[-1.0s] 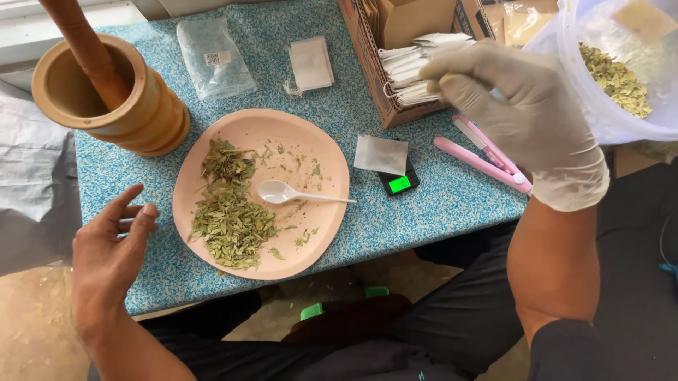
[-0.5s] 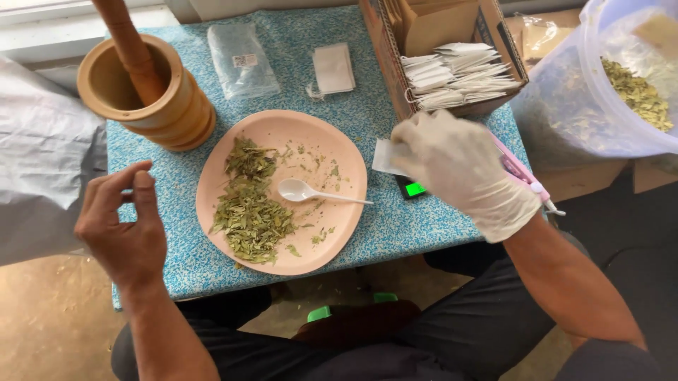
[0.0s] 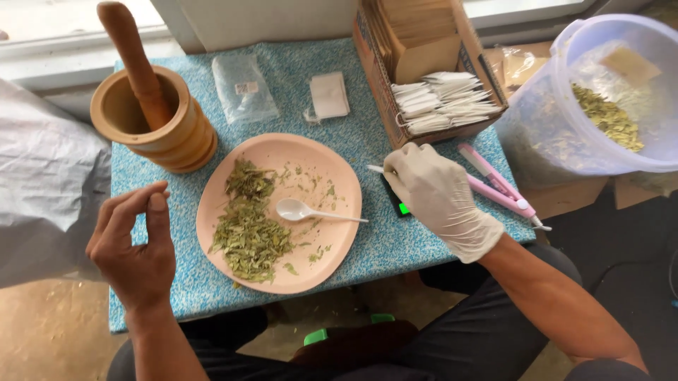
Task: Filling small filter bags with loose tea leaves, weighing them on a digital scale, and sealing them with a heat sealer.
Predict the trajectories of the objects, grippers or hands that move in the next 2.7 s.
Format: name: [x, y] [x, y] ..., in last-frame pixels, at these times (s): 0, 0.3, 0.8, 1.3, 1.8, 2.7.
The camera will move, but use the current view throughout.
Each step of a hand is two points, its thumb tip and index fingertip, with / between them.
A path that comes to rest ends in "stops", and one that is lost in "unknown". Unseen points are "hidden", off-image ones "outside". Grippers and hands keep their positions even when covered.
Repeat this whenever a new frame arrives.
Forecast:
white drawstring filter bag: [379, 169] [317, 187] [281, 205] [152, 191] [155, 211] [157, 214]
white plastic spoon: [312, 213] [312, 213] [307, 214] [304, 214] [300, 206] [291, 210]
left hand: [155, 193]/[161, 185] [265, 219]/[281, 187] [286, 221]/[266, 188] [140, 200]/[131, 183] [135, 210]/[137, 194] [142, 215]/[143, 198]
right hand: [385, 166]/[395, 169] [342, 182]/[344, 174] [298, 205]/[304, 199] [329, 204]/[329, 190] [324, 192]/[319, 194] [313, 202]/[301, 198]

